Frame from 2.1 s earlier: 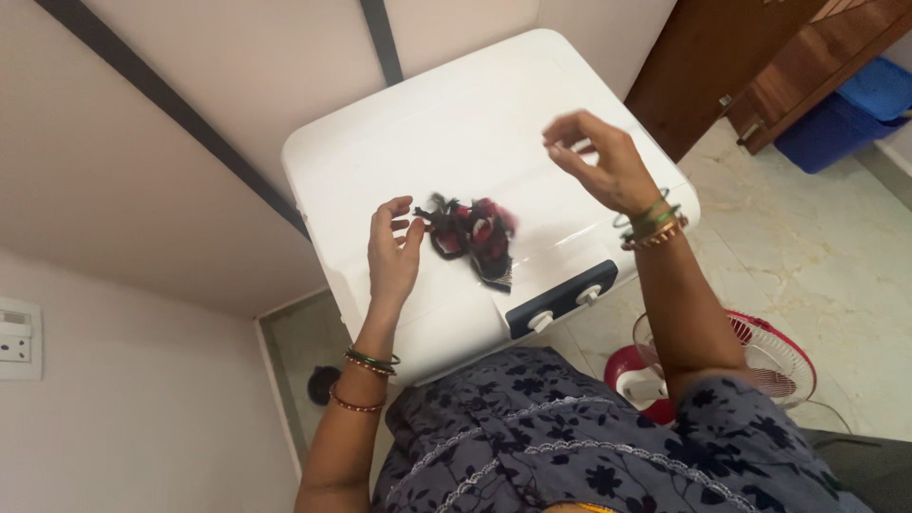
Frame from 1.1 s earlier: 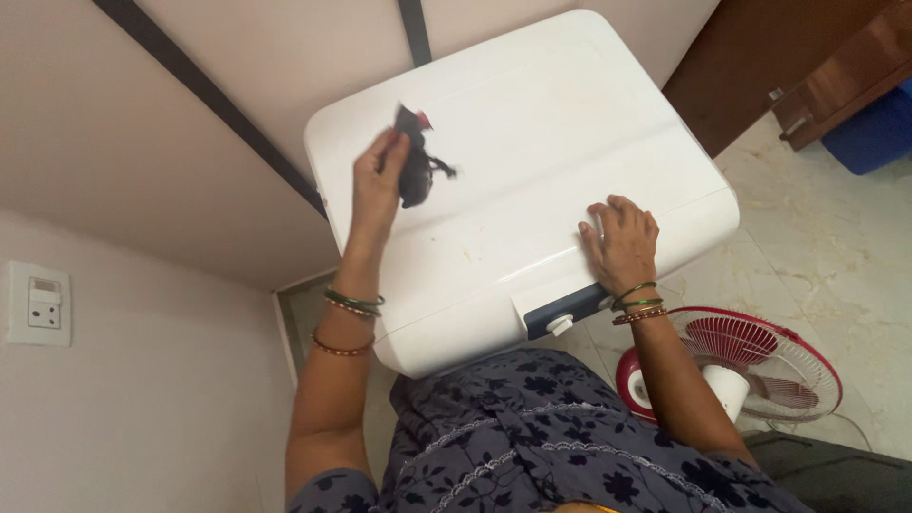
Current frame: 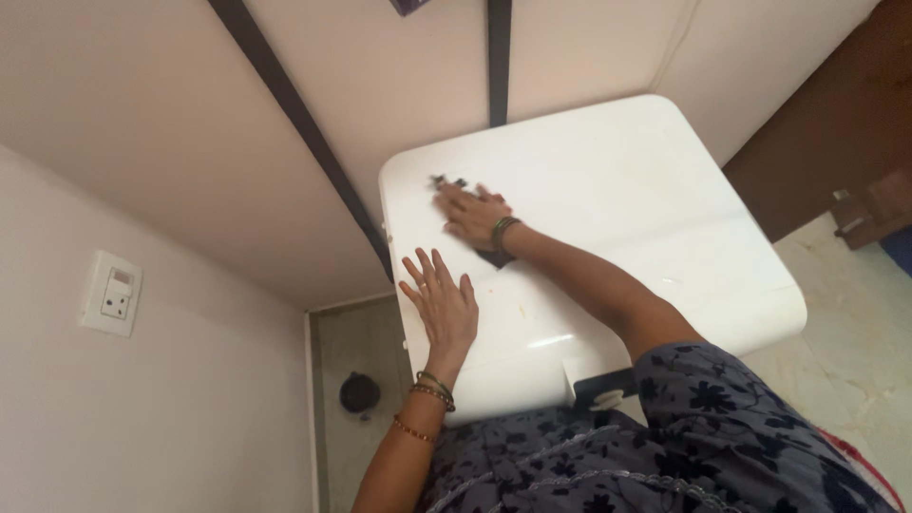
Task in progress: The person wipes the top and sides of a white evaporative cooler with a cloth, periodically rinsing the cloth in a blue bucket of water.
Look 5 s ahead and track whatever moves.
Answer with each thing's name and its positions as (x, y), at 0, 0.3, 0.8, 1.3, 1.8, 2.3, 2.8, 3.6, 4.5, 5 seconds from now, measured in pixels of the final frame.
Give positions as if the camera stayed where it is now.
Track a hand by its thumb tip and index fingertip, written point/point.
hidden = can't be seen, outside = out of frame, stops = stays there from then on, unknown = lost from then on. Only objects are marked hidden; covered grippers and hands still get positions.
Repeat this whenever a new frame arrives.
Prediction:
black and red cloth: (477, 221) (580, 159) (575, 120) (374, 227) (468, 186) (599, 187) (549, 238) (659, 173) (393, 307) (621, 221)
left hand: (465, 277)/(430, 252) (470, 275)/(434, 250) (476, 265)/(442, 241) (463, 268)/(419, 244) (459, 276)/(419, 252) (457, 281)/(421, 256) (454, 282)/(418, 256) (458, 279)/(421, 254) (428, 299)/(391, 273) (430, 293)/(393, 268)
right hand: (445, 231)/(436, 201) (555, 147)/(566, 120) (541, 123)/(573, 111) (368, 225)/(349, 217) (496, 127)/(456, 144) (607, 119)/(613, 108) (526, 246)/(544, 217) (645, 157)/(668, 136) (386, 318)/(373, 303) (639, 238)/(624, 227)

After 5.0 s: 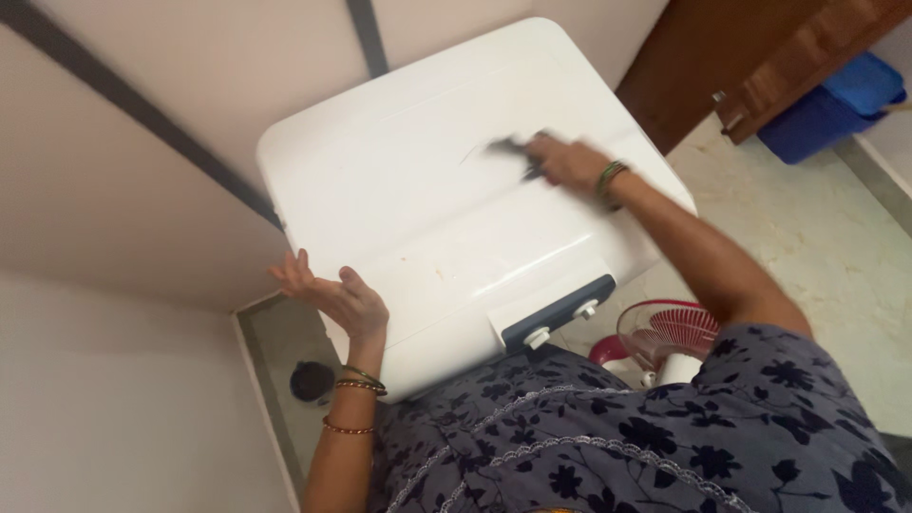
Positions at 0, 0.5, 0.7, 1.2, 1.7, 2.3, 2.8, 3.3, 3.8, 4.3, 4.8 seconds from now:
black and red cloth: (529, 154) (625, 149) (598, 174) (453, 302) (670, 201) (423, 268) (528, 168) (409, 220) (425, 165) (308, 229) (354, 328)
left hand: (345, 269)/(300, 252) (341, 263)/(300, 246) (349, 262)/(304, 245) (348, 260)/(306, 245) (345, 266)/(306, 247) (323, 269)/(286, 257) (196, 438)/(179, 436) (172, 457)/(171, 449) (110, 495)/(115, 485) (116, 474)/(127, 458) (113, 467)/(123, 452)
right hand: (548, 166)/(533, 159) (629, 159)/(635, 130) (597, 211)/(601, 169) (480, 308)/(455, 288) (674, 214)/(675, 192) (434, 282)/(412, 267) (539, 174)/(528, 152) (417, 238)/(408, 226) (428, 163)/(426, 148) (314, 247)/(278, 238) (342, 376)/(344, 349)

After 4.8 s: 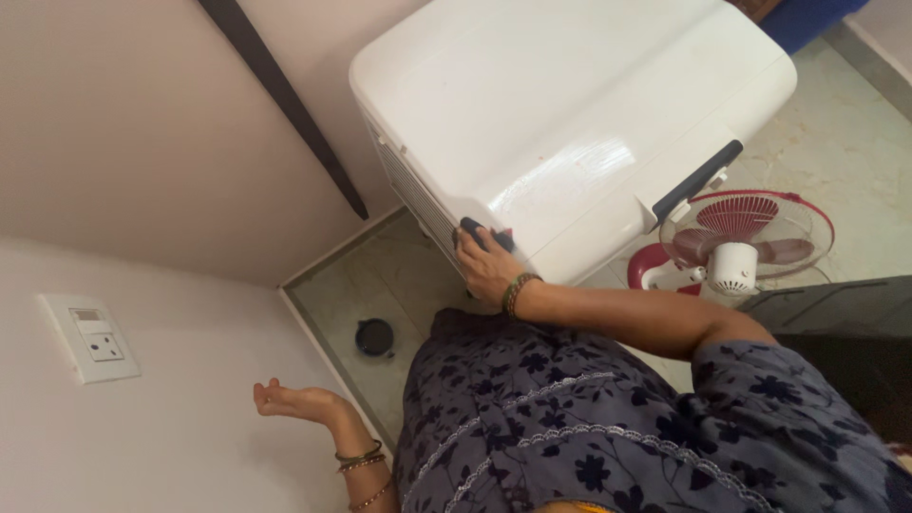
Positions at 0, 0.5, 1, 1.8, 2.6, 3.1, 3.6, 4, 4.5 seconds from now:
black and red cloth: (479, 235) (538, 192) (543, 172) (445, 289) (459, 262) (484, 230) (473, 185) (490, 247) (459, 216)
left hand: (264, 395)/(261, 385) (268, 386)/(264, 376) (285, 362)/(280, 352) (328, 326)/(319, 315) (466, 290)/(460, 271) (483, 301)/(479, 276) (413, 302)/(404, 284) (401, 307)/(392, 288) (392, 319)/(381, 302)
right hand: (475, 282)/(470, 258) (557, 198)/(529, 186) (545, 187)/(538, 166) (456, 265)/(433, 262) (471, 248)/(472, 242) (484, 223)/(482, 192) (481, 185)/(471, 178) (487, 258)/(476, 245) (456, 227)/(460, 217)

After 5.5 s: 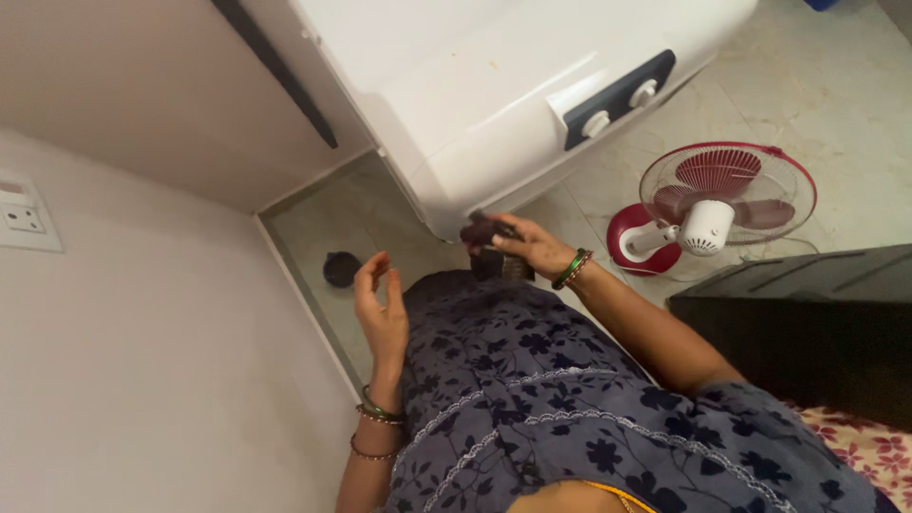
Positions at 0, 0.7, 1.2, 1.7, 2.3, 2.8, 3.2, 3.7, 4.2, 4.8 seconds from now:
black and red cloth: (490, 245) (507, 271) (507, 255) (490, 250) (457, 141) (541, 115) (446, 247) (445, 169) (454, 229) (481, 155)
left hand: (392, 271)/(385, 254) (502, 278)/(506, 265) (491, 269)/(499, 266) (452, 268)/(480, 255) (385, 283)/(397, 270) (387, 258)/(379, 240) (430, 147)/(404, 115) (444, 137)/(420, 122) (446, 144)/(420, 133) (437, 144)/(413, 123)
right hand: (494, 245)/(478, 225) (526, 264)/(523, 238) (508, 278)/(513, 245) (502, 258)/(491, 233) (467, 156)/(456, 137) (536, 143)/(537, 114) (453, 249)/(440, 237) (456, 194)/(442, 176) (474, 246)/(451, 233) (480, 181)/(469, 165)

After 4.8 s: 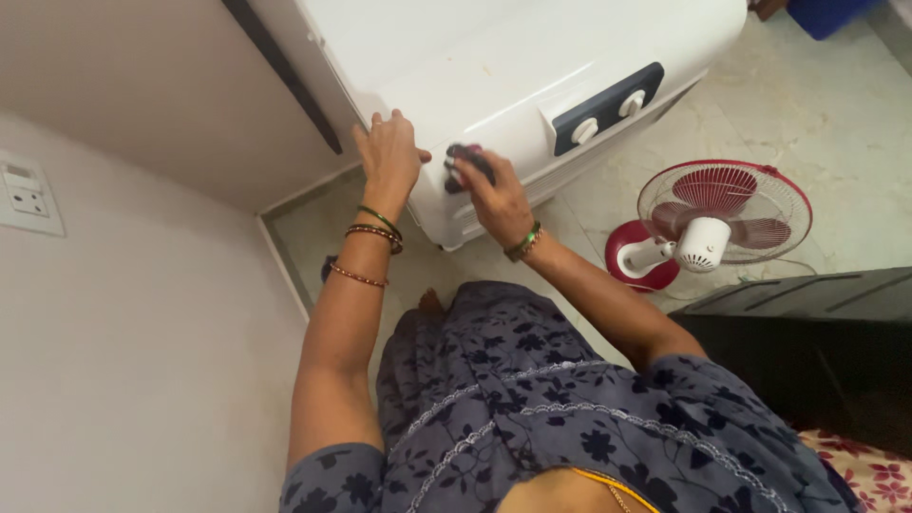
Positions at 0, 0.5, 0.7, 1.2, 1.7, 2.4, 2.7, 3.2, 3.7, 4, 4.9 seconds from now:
black and red cloth: (465, 165) (426, 197) (441, 231) (462, 165) (478, 220) (456, 235) (587, 183) (659, 116) (540, 53) (454, 79) (445, 74)
left hand: (425, 153)/(402, 132) (421, 153)/(400, 136) (419, 152)/(398, 135) (421, 158)/(401, 145) (424, 166)/(405, 147) (419, 164)/(403, 148) (418, 170)/(400, 160) (422, 161)/(406, 154) (432, 165)/(369, 109) (438, 161)/(358, 118) (380, 227)/(324, 202)
right hand: (463, 191)/(452, 174) (434, 230)/(420, 212) (443, 255)/(432, 242) (479, 188)/(456, 168) (492, 231)/(485, 220) (464, 243)/(462, 232) (586, 191)/(591, 192) (662, 121)/(676, 106) (534, 69)/(529, 64) (461, 91)/(457, 92) (453, 66)/(435, 64)

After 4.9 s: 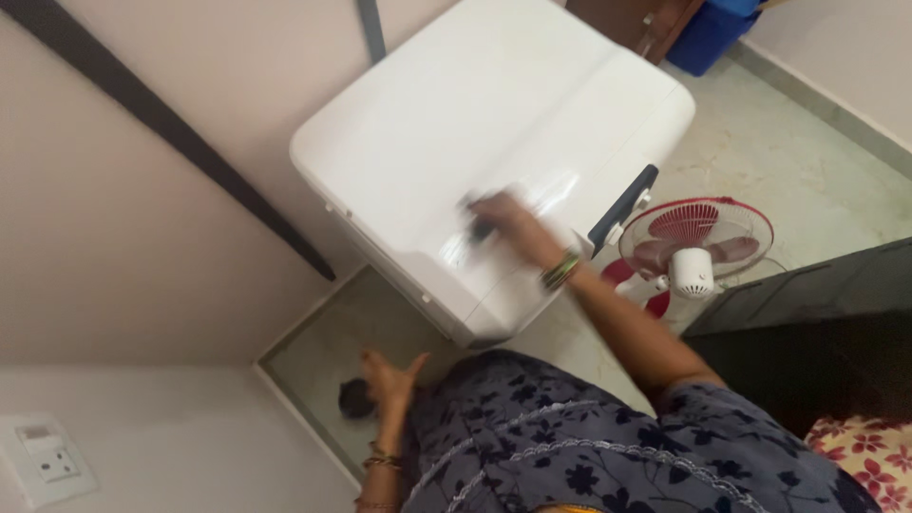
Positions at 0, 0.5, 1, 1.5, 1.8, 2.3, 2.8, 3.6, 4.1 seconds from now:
black and red cloth: (482, 221) (414, 320) (530, 149) (574, 85) (457, 177) (442, 98) (559, 57) (347, 212) (543, 40)
left hand: (426, 355)/(363, 347) (365, 356)/(320, 354) (347, 358)/(309, 359) (434, 296)/(390, 295) (460, 279)/(394, 270) (466, 278)/(400, 274) (471, 278)/(404, 272) (470, 272)/(407, 263) (464, 279)/(397, 273)
right hand: (487, 213)/(470, 215) (421, 334)/(417, 334) (546, 159)/(529, 137) (577, 92)/(569, 87) (459, 201)/(459, 180) (445, 94)/(436, 102) (554, 83)/(559, 62) (377, 218)/(340, 208) (552, 50)/(557, 32)

